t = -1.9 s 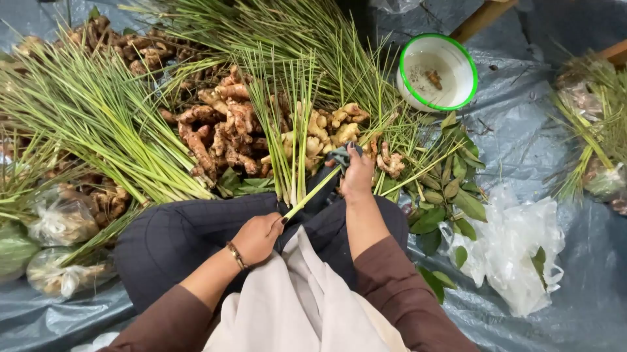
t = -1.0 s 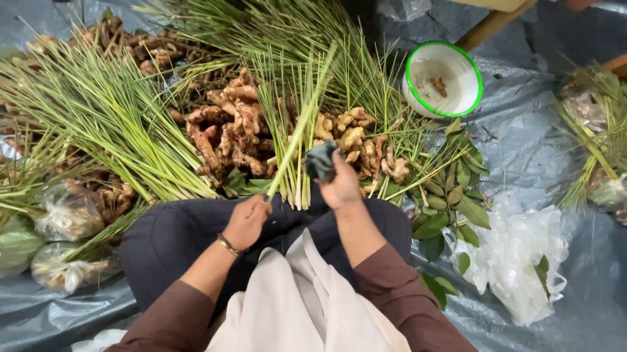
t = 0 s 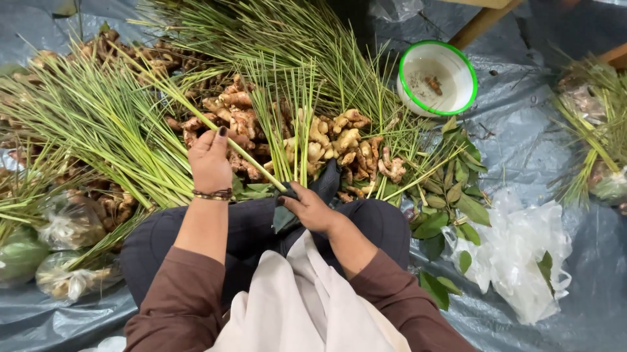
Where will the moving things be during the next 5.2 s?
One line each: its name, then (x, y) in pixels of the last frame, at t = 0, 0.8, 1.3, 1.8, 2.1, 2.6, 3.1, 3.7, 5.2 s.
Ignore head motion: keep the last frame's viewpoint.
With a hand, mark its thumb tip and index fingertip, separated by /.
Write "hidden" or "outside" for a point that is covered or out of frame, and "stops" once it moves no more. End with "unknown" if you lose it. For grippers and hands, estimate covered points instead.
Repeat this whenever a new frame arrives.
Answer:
blue-grey cloth: (285, 212) (284, 210) (289, 174) (286, 174) (292, 181) (339, 147) (364, 144) (280, 179) (328, 174)
single lemongrass stalk: (206, 121) (233, 98) (300, 97) (302, 93) (322, 117) (333, 162) (342, 169) (299, 128) (244, 125)
left hand: (220, 130)/(232, 133) (271, 167)/(276, 164) (282, 180)/(290, 197) (285, 188)/(294, 196) (293, 194)/(296, 209) (288, 213)/(289, 230) (277, 223)/(275, 238) (291, 206)/(295, 211) (261, 169)/(267, 172)
right hand: (282, 199)/(280, 196) (285, 187)/(288, 207) (295, 180)/(291, 174) (294, 183)/(285, 171) (290, 175)/(290, 185) (346, 135)/(341, 144) (381, 129)/(374, 133) (282, 178)/(283, 180) (329, 156)/(325, 162)

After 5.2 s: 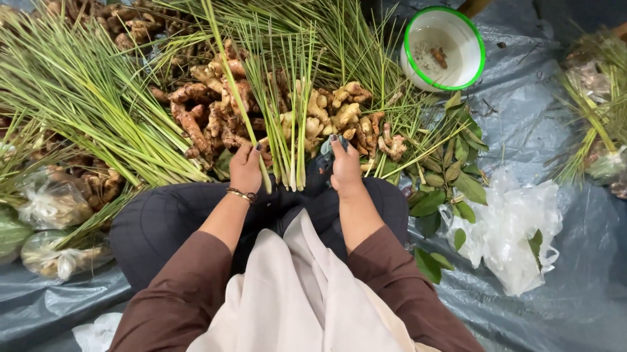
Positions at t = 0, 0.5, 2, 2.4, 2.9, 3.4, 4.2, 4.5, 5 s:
blue-grey cloth: (328, 154) (299, 163) (299, 161) (304, 159) (307, 157) (320, 152) (337, 159) (333, 157) (331, 159)
single lemongrass stalk: (238, 98) (261, 112) hidden hidden hidden hidden hidden hidden hidden
loose bunch of trimmed lemongrass: (286, 122) (280, 116) (275, 111) (279, 116) (280, 117) (285, 121) (282, 117) stops
left hand: (258, 147)/(263, 149) (276, 170)/(265, 161) (274, 169)/(273, 164) (275, 167)/(272, 163) (274, 165)/(271, 162) (280, 175)/(268, 161) (168, 151)/(155, 161) (184, 146)/(178, 151) (179, 139)/(173, 145)
right hand: (331, 135)/(326, 141) (289, 167)/(299, 160) (295, 163)/(295, 160) (301, 160)/(301, 157) (303, 159)/(310, 152) (314, 146)/(317, 142) (331, 156)/(333, 148) (327, 156)/(329, 149) (327, 158)/(327, 150)

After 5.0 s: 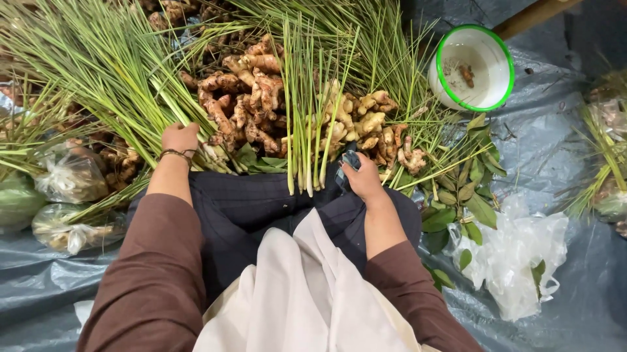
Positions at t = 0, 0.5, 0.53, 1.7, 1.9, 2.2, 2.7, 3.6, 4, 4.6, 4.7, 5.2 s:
blue-grey cloth: (348, 164) (348, 164) (348, 165) (345, 164) (346, 165) (351, 156) (286, 184) (326, 163) (308, 182) (370, 142) (374, 143) (423, 136)
single lemongrass stalk: hidden hidden hidden hidden hidden (79, 104) (233, 95) (198, 68) (346, 93) (360, 162) (362, 164) (354, 181)
small banded lemongrass bundle: (167, 103) (155, 97) (159, 101) (167, 102) stops
left hand: (197, 127)/(191, 133) (188, 137)/(184, 134) (194, 140)/(190, 136) (171, 144)/(173, 155) (161, 142)/(165, 143) (126, 117)/(131, 116) (267, 143)/(271, 145) (228, 115)/(242, 136) (298, 186)/(307, 200) (314, 208)/(306, 223) (311, 208)/(302, 224) (275, 224)/(264, 238)
right hand: (344, 164)/(345, 155) (345, 164)/(345, 156) (344, 164)/(345, 156) (340, 163)/(341, 157) (341, 163)/(343, 156) (364, 143)/(353, 138) (282, 186)/(280, 170) (342, 153)/(328, 145) (300, 162)/(295, 166) (384, 123)/(370, 142) (389, 123)/(376, 139) (449, 124)/(434, 131)

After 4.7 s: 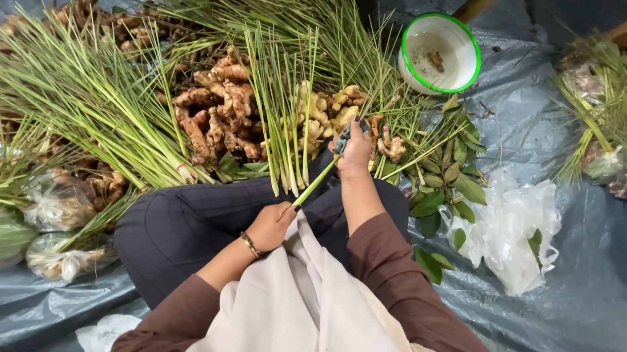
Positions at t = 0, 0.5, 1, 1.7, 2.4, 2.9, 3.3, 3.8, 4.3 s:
blue-grey cloth: (348, 136) (398, 125) (303, 148) (274, 187) (292, 175) (283, 181) (279, 193) (305, 163) (302, 166)
single lemongrass stalk: (338, 157) (333, 175) (255, 103) (205, 128) (209, 115) (202, 115) (229, 116) (255, 125) hidden
left hand: (294, 206)/(287, 223) (259, 226)/(250, 241) (256, 182)/(265, 194) (228, 148)/(243, 157) (268, 162)/(269, 155) (258, 174)/(262, 165) (254, 171)/(256, 161) (262, 174)/(258, 167) (267, 176)/(259, 165)
right hand: (360, 115)/(349, 132) (420, 110)/(407, 118) (311, 135)/(309, 142) (261, 189)/(264, 195) (283, 163)/(282, 180) (274, 171)/(276, 187) (274, 197)/(286, 196) (299, 165)/(309, 159) (289, 166)/(296, 160)

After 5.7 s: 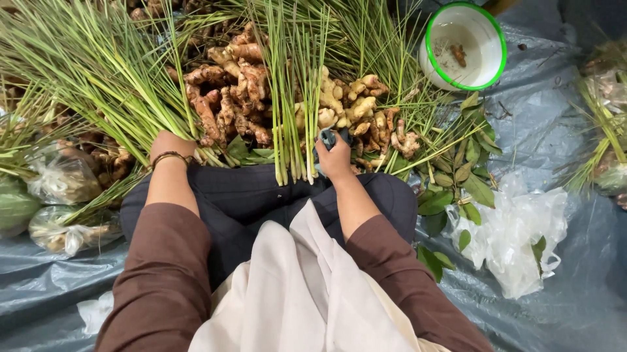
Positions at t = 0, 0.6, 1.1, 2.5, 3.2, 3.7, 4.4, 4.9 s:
blue-grey cloth: (327, 141) (277, 173) (284, 185) (292, 210) (293, 200) (294, 207) (293, 218) (291, 220)
small banded lemongrass bundle: (152, 103) (178, 106) (218, 96) (270, 101) (283, 97) (274, 97) (256, 101) (247, 104)
red rubber band: hidden hidden hidden (278, 161) (286, 151) (284, 142) (265, 131) (257, 125)
left hand: (195, 144)/(177, 144) (240, 156)/(238, 153) (273, 164)/(274, 168) (294, 164)/(291, 169) (306, 161)/(303, 166) (289, 137)/(290, 145) (253, 114)/(262, 122) (250, 124)/(257, 127)
right hand: (321, 137)/(321, 137) (266, 180)/(272, 170) (267, 184)/(271, 192) (271, 188)/(270, 188) (281, 182)/(279, 186) (281, 190)/(283, 197) (278, 204)/(280, 204) (276, 212)/(278, 209)

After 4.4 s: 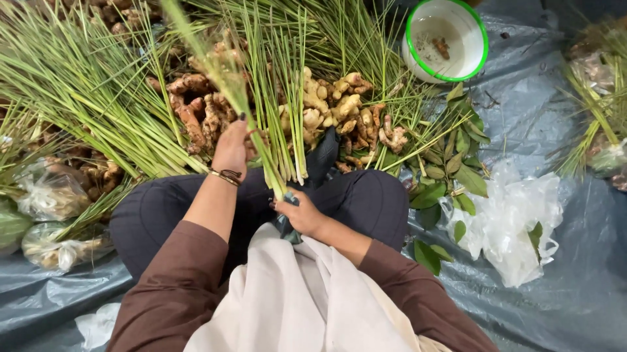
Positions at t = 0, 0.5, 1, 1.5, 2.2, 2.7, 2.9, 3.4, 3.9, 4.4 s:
blue-grey cloth: (288, 217) (286, 219) (289, 218) (287, 223) (289, 216) (289, 209) (289, 209) (299, 205) (365, 231) (304, 194)
small banded lemongrass bundle: (237, 103) (230, 106) (238, 107) (224, 116) (236, 112) (238, 110) (238, 111) (237, 122) (288, 151) (262, 101)
red rubber band: (252, 132) (244, 128) (247, 120) hidden hidden hidden hidden hidden hidden hidden
left hand: (242, 117)/(251, 125) (240, 127)/(247, 129) (251, 132)/(260, 130) (217, 111)/(229, 111) (236, 117)/(236, 111) (233, 115)/(232, 112) (236, 116)/(235, 115) (217, 104)/(211, 103) (142, 88)/(141, 93) (268, 195)/(269, 195)
right hand: (272, 205)/(274, 204) (271, 212)/(272, 210) (272, 207)/(274, 206) (270, 214)/(274, 215) (280, 207)/(286, 204) (279, 202)/(291, 199) (280, 202)/(291, 199) (289, 205)/(300, 201) (355, 233)/(352, 230) (290, 182)/(288, 180)

